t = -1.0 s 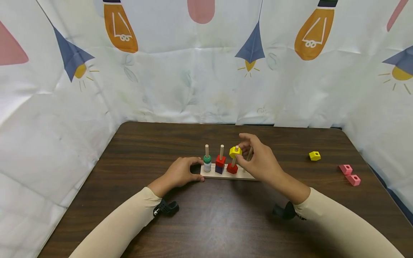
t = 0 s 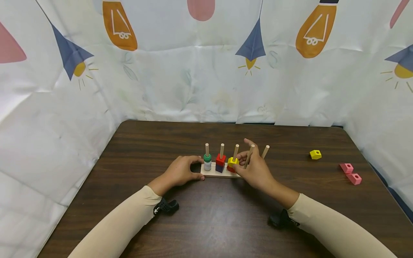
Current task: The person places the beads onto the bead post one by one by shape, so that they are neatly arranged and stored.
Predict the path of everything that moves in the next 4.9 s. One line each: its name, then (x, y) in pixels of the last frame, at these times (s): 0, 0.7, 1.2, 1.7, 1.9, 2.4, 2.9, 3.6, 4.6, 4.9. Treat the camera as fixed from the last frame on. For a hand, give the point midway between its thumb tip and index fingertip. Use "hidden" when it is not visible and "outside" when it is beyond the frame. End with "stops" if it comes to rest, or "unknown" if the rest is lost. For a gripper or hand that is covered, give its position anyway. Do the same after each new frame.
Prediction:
yellow wooden bead: (316, 154) (316, 154) (316, 154) (316, 154) (315, 154) (303, 155) (281, 152) (275, 138) (260, 137) (254, 138)
right hand: (234, 154) (242, 170) (268, 174) (304, 152) (307, 152) (300, 154) (277, 152) (272, 139) (255, 138) (249, 139)

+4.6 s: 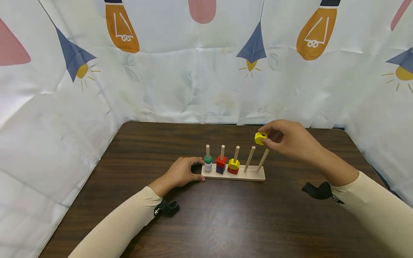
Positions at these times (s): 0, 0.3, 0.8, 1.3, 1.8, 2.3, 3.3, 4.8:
yellow wooden bead: (261, 138) (254, 139) (244, 141) (238, 145) (236, 149) (235, 157) stops
right hand: (256, 139) (250, 140) (240, 142) (233, 146) (230, 149) (236, 147) (249, 175) (345, 164)

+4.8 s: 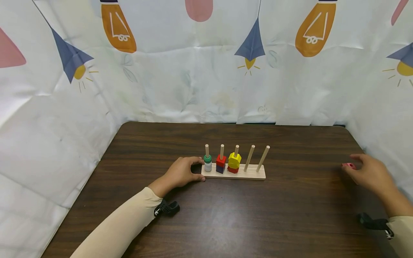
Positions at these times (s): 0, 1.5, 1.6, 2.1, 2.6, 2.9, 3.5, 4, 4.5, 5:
pink wooden bead: (350, 166) (288, 155) (284, 153) (276, 141) (264, 141) (256, 144) (250, 149) (248, 157) (246, 167) (245, 168)
right hand: (346, 162) (284, 156) (281, 154) (273, 143) (261, 144) (252, 146) (247, 151) (246, 153) (244, 170) (243, 172)

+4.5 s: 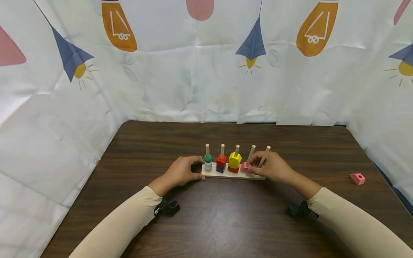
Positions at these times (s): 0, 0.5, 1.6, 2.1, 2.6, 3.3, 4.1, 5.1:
pink wooden bead: (358, 178) (358, 178) hidden (357, 177) (357, 176) (311, 163) (280, 143) (258, 142)
right hand: (244, 170) (243, 172) (325, 166) (356, 172) (358, 177) (308, 163) (276, 145) (254, 144)

